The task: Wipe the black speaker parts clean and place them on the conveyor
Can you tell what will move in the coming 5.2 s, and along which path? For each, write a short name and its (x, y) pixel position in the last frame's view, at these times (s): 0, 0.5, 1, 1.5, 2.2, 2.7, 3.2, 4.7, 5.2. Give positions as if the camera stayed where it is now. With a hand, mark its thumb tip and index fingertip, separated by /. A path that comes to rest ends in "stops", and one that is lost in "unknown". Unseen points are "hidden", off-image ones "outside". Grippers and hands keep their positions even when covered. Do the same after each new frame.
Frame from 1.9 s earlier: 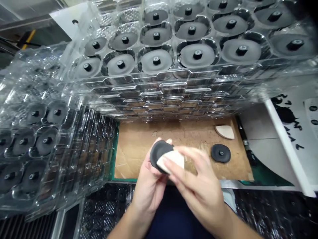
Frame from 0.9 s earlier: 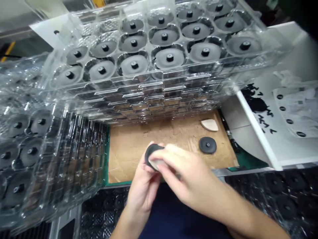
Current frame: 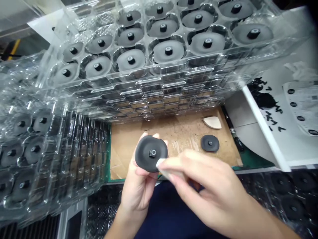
black oval speaker part: (151, 153) (155, 154) (147, 148) (149, 154) (149, 158) (151, 161) (147, 156) hidden (150, 173)
white wedge sponge: (166, 170) (166, 164) (171, 161) (148, 162) (153, 169) (161, 173) (180, 176) (127, 201) (178, 162)
left hand: (151, 157)/(144, 136) (151, 151)/(145, 134) (142, 148)/(140, 134) (148, 154)/(143, 136) (148, 161)/(143, 140) (151, 161)/(148, 141) (144, 159)/(138, 138) unknown
right hand: (175, 167)/(162, 163) (170, 159)/(158, 160) (171, 158)/(167, 159) (158, 160)/(147, 161) (160, 170)/(148, 174) (163, 173)/(150, 180) (177, 170)/(173, 170) (136, 191)/(129, 198) (176, 160)/(174, 157)

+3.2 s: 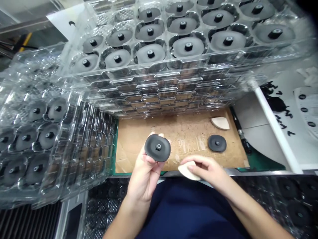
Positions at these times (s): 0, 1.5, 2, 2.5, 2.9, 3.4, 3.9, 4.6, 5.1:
black oval speaker part: (158, 148) hidden (162, 164) (166, 160) (165, 168) (164, 173) (176, 189) (176, 192) (177, 195)
white wedge sponge: (188, 171) (145, 185) (184, 159) (189, 152) (173, 192) (159, 178) (165, 186) (174, 200) (174, 171)
right hand: (186, 165)/(180, 165) (156, 175)/(145, 183) (183, 157)/(180, 154) (188, 150)/(184, 145) (167, 187)/(153, 184) (172, 187)/(157, 174) (179, 184)/(161, 189) (203, 193)/(179, 189) (180, 184)/(163, 185)

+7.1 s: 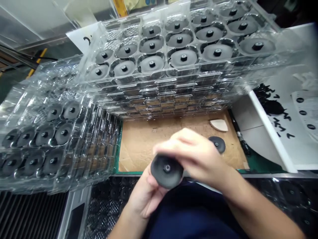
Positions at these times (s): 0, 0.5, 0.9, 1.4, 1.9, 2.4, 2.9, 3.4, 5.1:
black oval speaker part: (167, 170) (165, 151) (163, 159) (172, 164) (173, 166) (158, 166) (152, 158) (168, 160) (126, 34)
white wedge sponge: hidden (190, 166) (162, 171) (187, 167) (158, 181) (168, 157) (173, 145) hidden (172, 148)
left hand: (155, 174)/(169, 150) (155, 149)/(161, 139) (165, 161)/(165, 144) (168, 172)/(169, 148) (174, 170)/(181, 158) (141, 173)/(155, 150) (130, 167)/(146, 143) (169, 178)/(135, 136) unknown
right hand: (173, 149)/(159, 151) (191, 163)/(185, 160) (168, 171)/(155, 165) (193, 169)/(179, 162) (167, 172)/(150, 176) (177, 157)/(172, 158) (170, 142)/(166, 141) (187, 148)/(179, 146) (299, 81)/(292, 76)

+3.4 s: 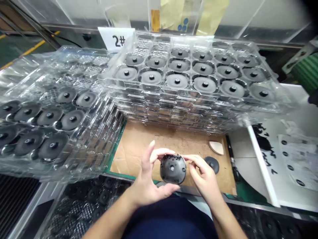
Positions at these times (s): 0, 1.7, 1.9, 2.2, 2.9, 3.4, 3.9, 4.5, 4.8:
black oval speaker part: (173, 169) (159, 48) stops
white wedge sponge: hidden (171, 158) (171, 158) (171, 158) (171, 158) (171, 158) (170, 158) (153, 149) (157, 157)
black oval speaker part: hidden hidden hidden (314, 93) (283, 210) (159, 203) (141, 152) (140, 148) (145, 152)
right hand: (189, 161)/(182, 158) (291, 127)/(285, 122) (304, 100)/(294, 97) (315, 86)/(301, 85) (295, 232)/(266, 235) (161, 208)/(174, 223) (168, 163)/(171, 154) (153, 158)/(147, 149) (158, 164)/(150, 156)

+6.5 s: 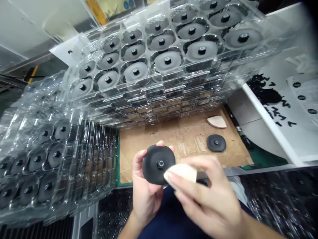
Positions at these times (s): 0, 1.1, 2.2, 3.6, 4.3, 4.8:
white wedge sponge: (181, 175) (173, 174) (171, 178) (191, 207) (169, 189) (170, 169)
black oval speaker part: (159, 165) (156, 161) (164, 165) (158, 166) (162, 168) (172, 174)
left hand: (166, 178)/(145, 154) (156, 170)/(143, 149) (164, 164)/(164, 148) (165, 174)/(153, 151) (168, 172)/(163, 151) (169, 179)/(168, 153)
right hand: (185, 176)/(171, 167) (177, 168)/(167, 159) (171, 170)/(162, 173) (180, 190)/(172, 192) (162, 176)/(152, 178) (186, 169)/(173, 167)

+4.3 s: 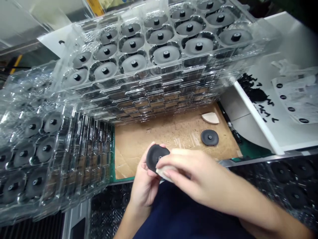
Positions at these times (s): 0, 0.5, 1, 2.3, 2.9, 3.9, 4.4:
white wedge sponge: (166, 173) (167, 155) (168, 139) (155, 174) hidden (188, 165) hidden
black oval speaker part: (158, 159) (168, 162) hidden (154, 159) (174, 168) (183, 177) hidden
right hand: (159, 164)/(149, 166) (182, 154)/(170, 154) (172, 142)/(161, 140) (158, 165)/(148, 164) (183, 155)/(167, 156) (191, 164)/(171, 171) (183, 166)/(162, 167)

